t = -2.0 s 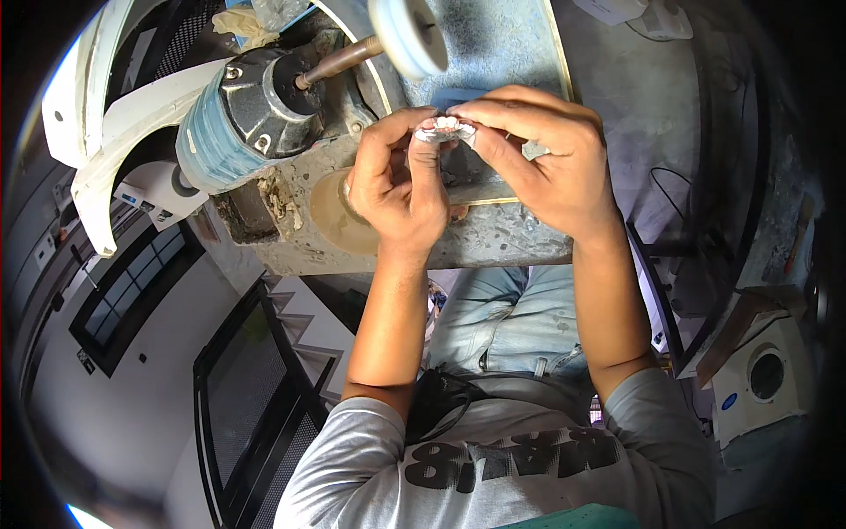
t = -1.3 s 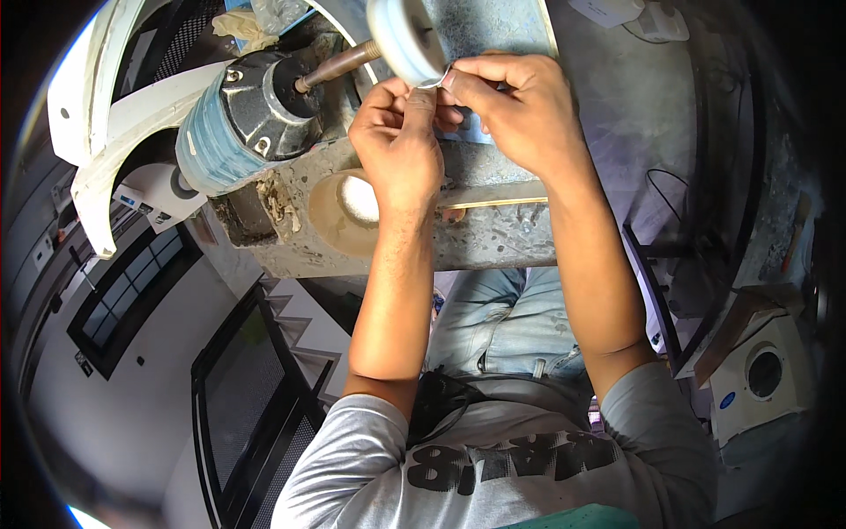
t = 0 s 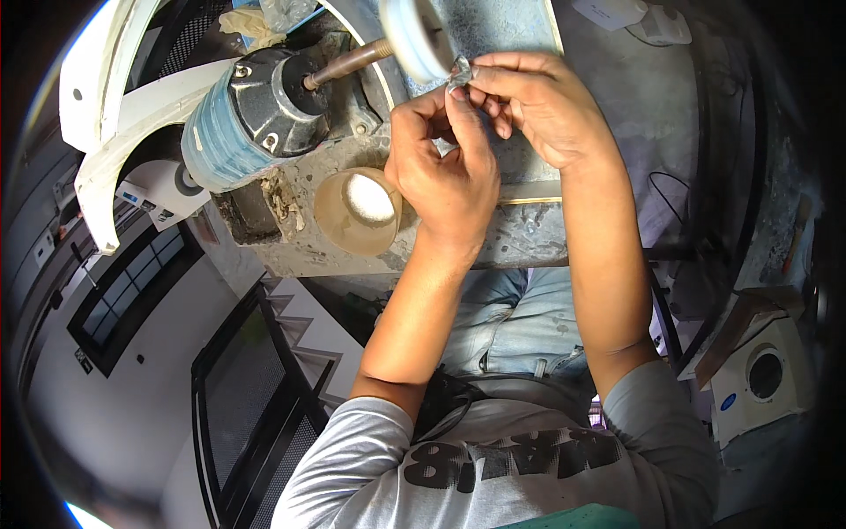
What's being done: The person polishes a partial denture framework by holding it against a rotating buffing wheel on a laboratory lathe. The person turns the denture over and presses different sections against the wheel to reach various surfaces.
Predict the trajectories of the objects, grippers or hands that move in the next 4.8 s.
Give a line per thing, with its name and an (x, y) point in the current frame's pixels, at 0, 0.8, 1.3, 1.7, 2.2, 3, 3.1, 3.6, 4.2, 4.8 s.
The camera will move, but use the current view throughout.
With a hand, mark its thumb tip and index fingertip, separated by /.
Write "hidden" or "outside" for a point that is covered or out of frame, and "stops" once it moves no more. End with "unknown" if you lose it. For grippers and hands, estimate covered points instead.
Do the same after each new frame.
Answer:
partial denture with metal framework: (459, 73) (460, 75) (458, 167) (361, 225) (237, 477) (181, 458) (176, 457) (184, 493) outside outside
left hand: (463, 94)/(454, 105) (454, 97)/(448, 103) (424, 172)/(418, 161) (328, 236)/(306, 217) (214, 463)/(202, 458) (182, 451)/(174, 457) (178, 450)/(170, 453) (179, 466)/(176, 464) outside (200, 522)/(190, 517)
right hand: (478, 73)/(466, 79) (476, 77)/(464, 88) (496, 167)/(477, 143) (508, 159)/(501, 129) (507, 174)/(508, 139) (598, 170)/(601, 141) (649, 181)/(659, 157) (654, 280)/(655, 281) (653, 246)/(654, 249) (657, 262)/(660, 264)

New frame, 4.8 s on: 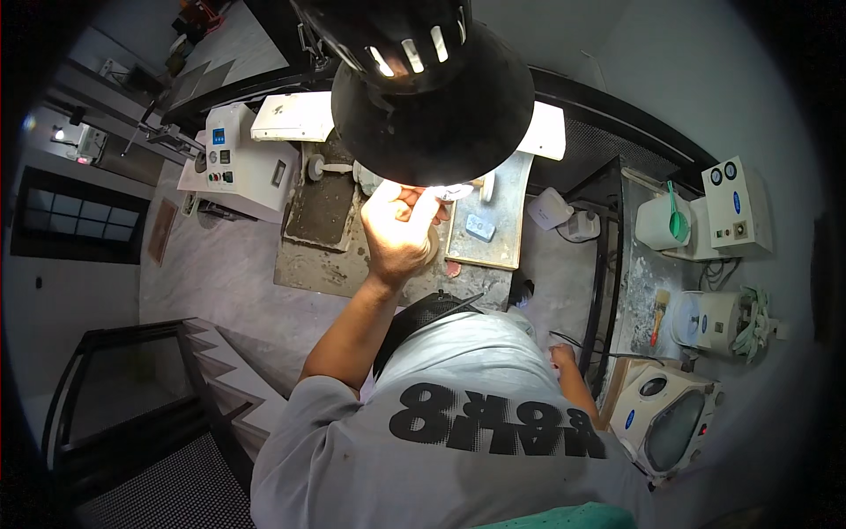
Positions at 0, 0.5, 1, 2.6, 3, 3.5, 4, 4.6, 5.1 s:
partial denture with metal framework: (453, 192) (451, 193) (436, 198) (446, 234) (456, 239) (464, 241) hidden hidden hidden
left hand: (434, 194)/(432, 189) (431, 195)/(433, 187) (420, 195)/(420, 192) (445, 231)/(442, 230) (454, 243)/(453, 240) (458, 246)/(452, 246) (456, 252)/(455, 248) (473, 228)/(455, 214) (482, 233)/(453, 221)
right hand: (548, 347)/(550, 350) (549, 345)/(551, 346) (552, 342)/(553, 345) (542, 358)/(547, 359) (541, 367)/(543, 369) (544, 367)/(546, 371) (544, 366)/(544, 369) (558, 342)/(557, 344) (545, 371)/(546, 377)

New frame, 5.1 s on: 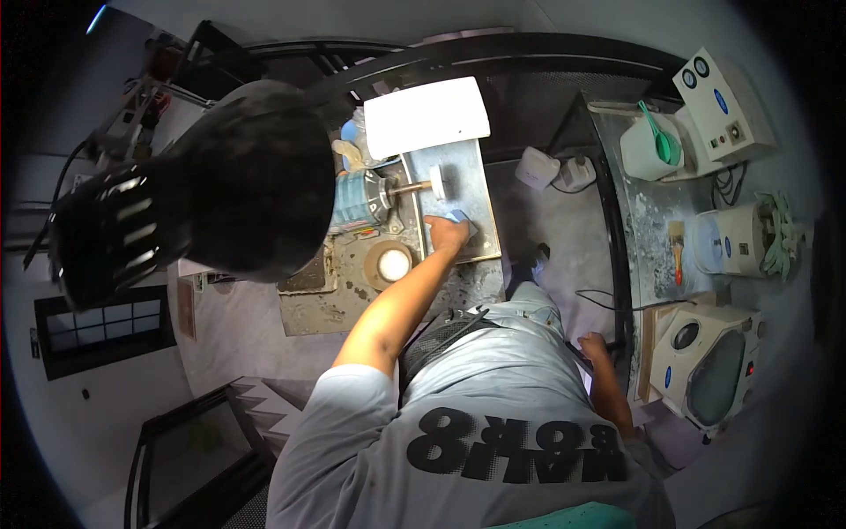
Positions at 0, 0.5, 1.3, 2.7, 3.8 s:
blue polishing compound block: (457, 218) (454, 223) (453, 204) (437, 204) (470, 230)
left hand: (461, 225)/(430, 222) (462, 231)/(441, 217) (460, 207)/(443, 208) (442, 212)/(423, 208) (445, 257)/(444, 255)
right hand: (575, 338)/(577, 343) (482, 237)/(489, 219) (451, 195)/(467, 209) (437, 197)/(440, 209) (442, 252)/(445, 243)

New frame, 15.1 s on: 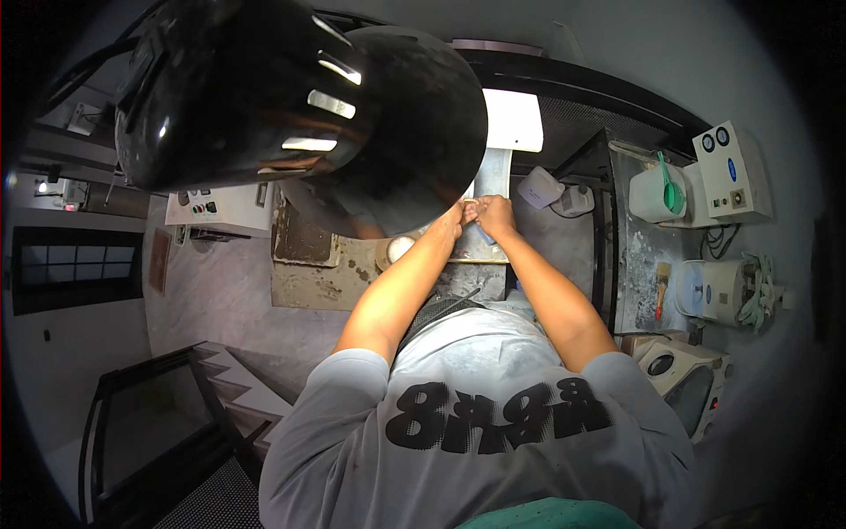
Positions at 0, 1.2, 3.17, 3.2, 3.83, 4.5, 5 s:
left hand: (461, 199)/(466, 198) (460, 205)/(462, 202) (444, 200)/(454, 198) (445, 201)/(456, 198) (454, 198)/(465, 198) (458, 201)/(467, 200) (462, 199)/(461, 197)
right hand: (481, 206)/(480, 205) (479, 205)/(477, 204) (458, 205)/(461, 205) (460, 205)/(463, 205) (473, 199)/(473, 203) (476, 202)/(478, 206) (477, 205)/(477, 202)

